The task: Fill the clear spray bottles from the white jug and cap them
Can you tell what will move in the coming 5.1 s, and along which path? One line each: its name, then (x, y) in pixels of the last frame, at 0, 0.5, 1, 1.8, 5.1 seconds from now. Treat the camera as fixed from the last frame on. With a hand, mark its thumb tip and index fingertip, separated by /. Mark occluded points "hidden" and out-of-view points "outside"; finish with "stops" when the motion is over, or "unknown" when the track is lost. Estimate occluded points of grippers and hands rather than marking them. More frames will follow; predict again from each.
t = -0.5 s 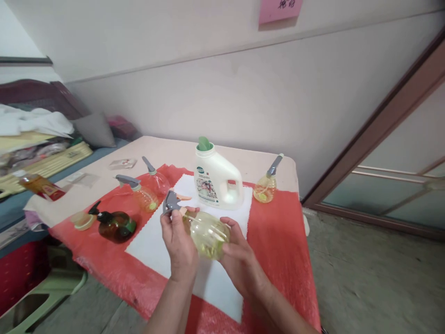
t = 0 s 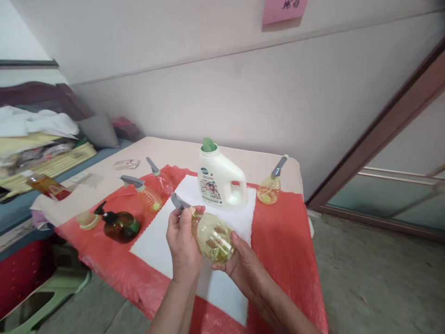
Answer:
round yellow spray bottle: (211, 237) (213, 234) (213, 234) (210, 239) (291, 201)
ribbed yellow spray bottle: (149, 198) (149, 198) (149, 198) (149, 198) (187, 210)
left hand: (186, 209)/(189, 207) (188, 204)/(196, 209) (189, 206)/(197, 210) (195, 208)/(196, 207) (168, 200)/(166, 190)
right hand: (231, 230)/(215, 227) (222, 244)/(224, 222) (222, 247)/(226, 225) (233, 227)/(209, 243) (242, 217)/(232, 217)

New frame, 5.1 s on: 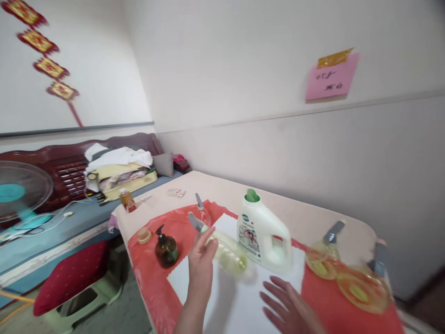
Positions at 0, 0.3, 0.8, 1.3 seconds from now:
ribbed yellow spray bottle: (227, 253) (265, 288) (240, 292) (235, 291)
left hand: (214, 240)/(212, 229) (234, 263)/(233, 261) (220, 248)/(224, 256) (217, 247)/(219, 254)
right hand: (286, 283)/(274, 279) (276, 284)/(260, 284) (246, 318)/(258, 284) (251, 327)/(254, 285)

